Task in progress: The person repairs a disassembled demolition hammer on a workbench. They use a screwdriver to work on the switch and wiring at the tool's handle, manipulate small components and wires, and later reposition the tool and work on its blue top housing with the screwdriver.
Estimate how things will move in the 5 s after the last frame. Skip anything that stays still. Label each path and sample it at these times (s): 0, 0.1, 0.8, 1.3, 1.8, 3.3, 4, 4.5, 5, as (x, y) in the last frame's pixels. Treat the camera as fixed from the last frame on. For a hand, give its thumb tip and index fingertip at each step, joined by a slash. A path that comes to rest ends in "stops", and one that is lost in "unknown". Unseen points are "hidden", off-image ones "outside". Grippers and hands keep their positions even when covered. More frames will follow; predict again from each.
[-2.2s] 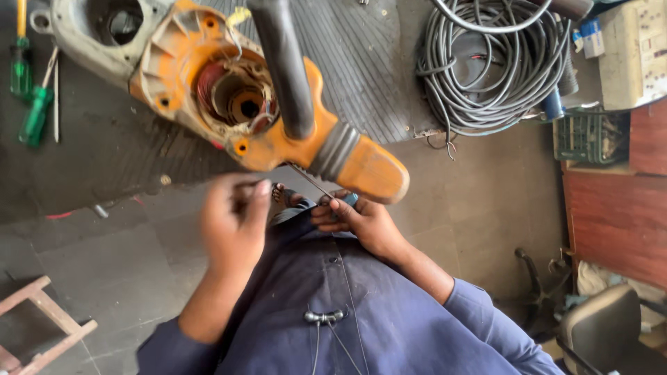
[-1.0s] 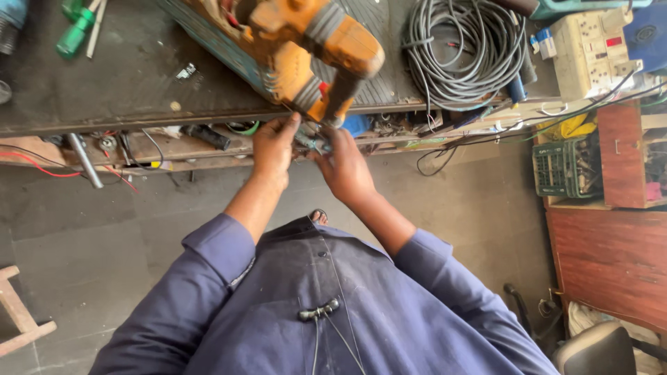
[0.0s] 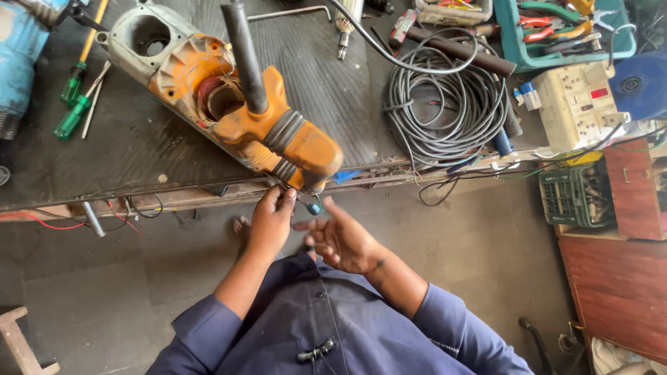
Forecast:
right hand: (323, 202)/(303, 225) (311, 211)/(315, 220) (325, 198)/(310, 230) (315, 208)/(315, 221) (319, 209)/(322, 214) (322, 206)/(310, 232) (320, 209)/(318, 222) (324, 204)/(311, 228) (312, 214)/(320, 217)

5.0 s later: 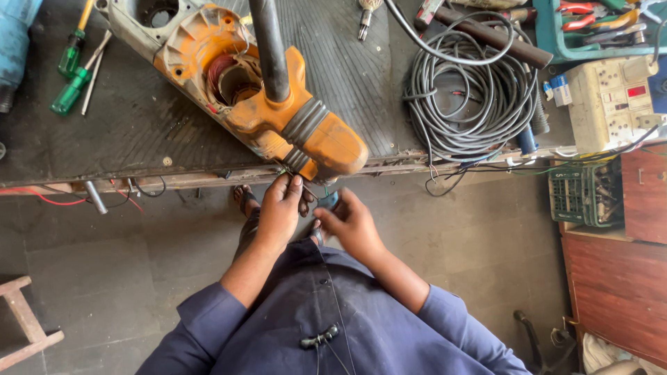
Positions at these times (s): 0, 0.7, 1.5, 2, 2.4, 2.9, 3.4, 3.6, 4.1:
right hand: (323, 206)/(330, 209) (340, 191)/(321, 221) (340, 196)/(336, 214) (340, 194)/(323, 219) (345, 194)/(333, 208) (339, 196)/(319, 213) (337, 193)/(330, 212) (317, 218)/(336, 207) (327, 221)/(333, 195)

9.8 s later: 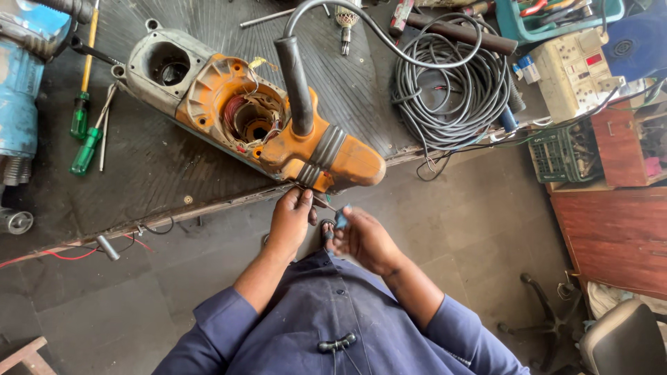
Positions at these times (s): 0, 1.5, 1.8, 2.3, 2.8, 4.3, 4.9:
orange and blue demolition hammer: (250, 120) (250, 120) (250, 120) (245, 123) (244, 126) (287, 169) (295, 173)
blue-handled T screwdriver: (335, 214) (340, 210) (341, 211) (335, 212) (370, 219) (310, 205) (313, 208)
left hand: (312, 187)/(323, 193) (325, 195)/(329, 197) (319, 195)/(321, 195) (288, 184)/(290, 188) (291, 209)/(287, 199) (305, 221)/(271, 216) (314, 216)/(290, 213)
right hand: (348, 205)/(331, 216) (370, 197)/(353, 192) (363, 197)/(339, 212) (344, 217)/(335, 219) (384, 228)/(376, 222) (320, 211)/(307, 213) (322, 209)/(319, 227)

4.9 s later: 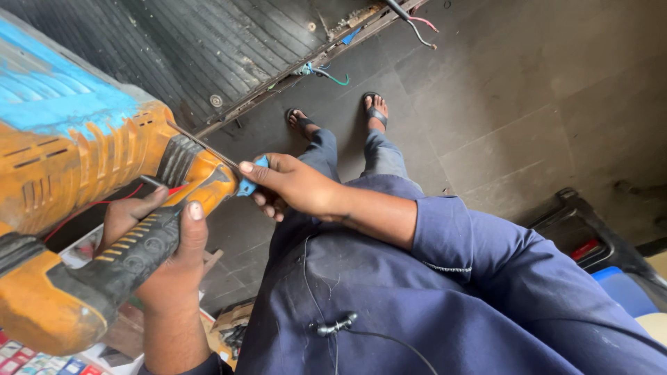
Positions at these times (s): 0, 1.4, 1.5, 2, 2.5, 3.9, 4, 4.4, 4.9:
orange and blue demolition hammer: (83, 182) outside outside outside outside (42, 115) (32, 109) (42, 110) (55, 113)
blue-handled T screwdriver: (231, 165) (257, 150) (260, 149) (279, 163) (281, 162) (253, 155) (248, 160) (245, 164) (255, 154)
left hand: (197, 204)/(166, 206) outside outside outside unknown
right hand: (244, 164)/(253, 185) (277, 160)/(284, 155) (277, 152)/(281, 158) (299, 150)/(286, 165) (294, 147)/(260, 164) (266, 174)/(275, 149) (267, 180)/(264, 157) (274, 178)/(277, 155) (280, 171)/(285, 161)

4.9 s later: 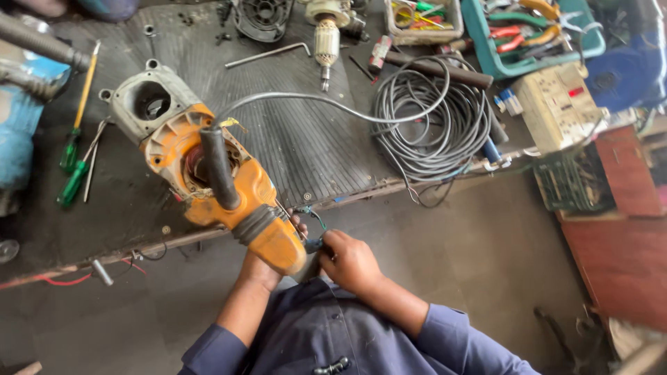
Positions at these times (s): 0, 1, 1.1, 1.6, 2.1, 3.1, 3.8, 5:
right hand: (319, 252)/(322, 247) (310, 248)/(325, 246) (328, 239)/(306, 253) (330, 233)/(316, 255) (306, 249)/(315, 245) (303, 249)/(318, 246) (313, 240)/(304, 245) (320, 247)/(313, 260)

